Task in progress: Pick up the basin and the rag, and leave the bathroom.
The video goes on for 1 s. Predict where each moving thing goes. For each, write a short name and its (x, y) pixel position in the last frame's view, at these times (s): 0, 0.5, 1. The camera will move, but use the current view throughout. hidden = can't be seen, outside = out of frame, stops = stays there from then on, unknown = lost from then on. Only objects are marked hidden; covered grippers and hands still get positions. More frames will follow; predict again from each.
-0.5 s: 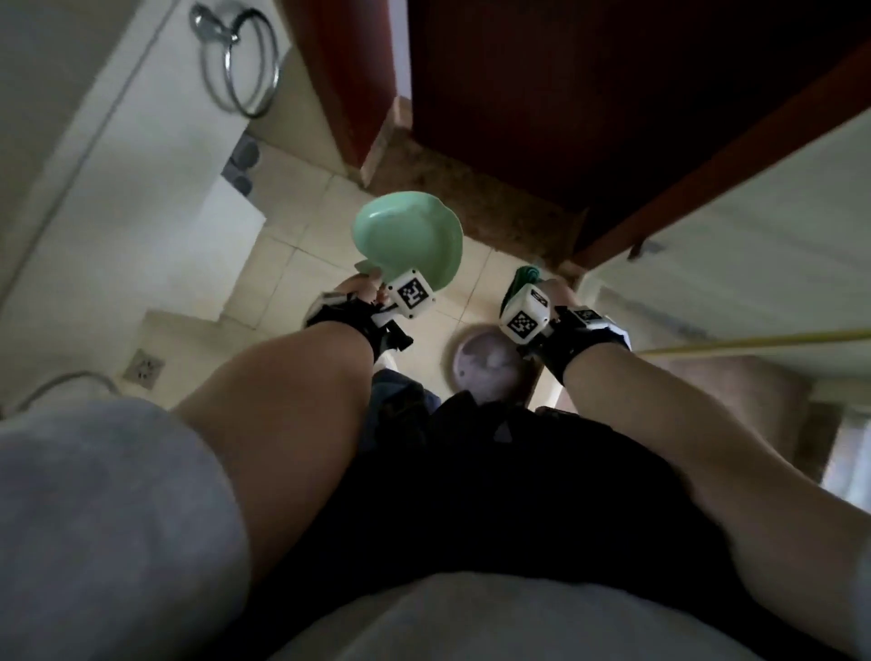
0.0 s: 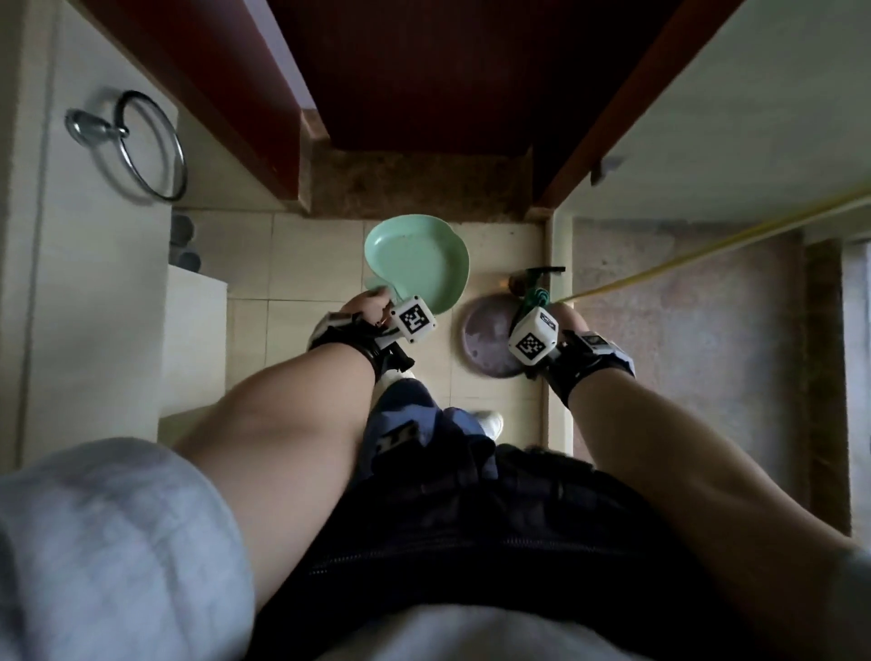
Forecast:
light green apple-shaped basin: hidden (471, 307) (486, 325)
dark green rag: hidden (551, 355) (530, 361)

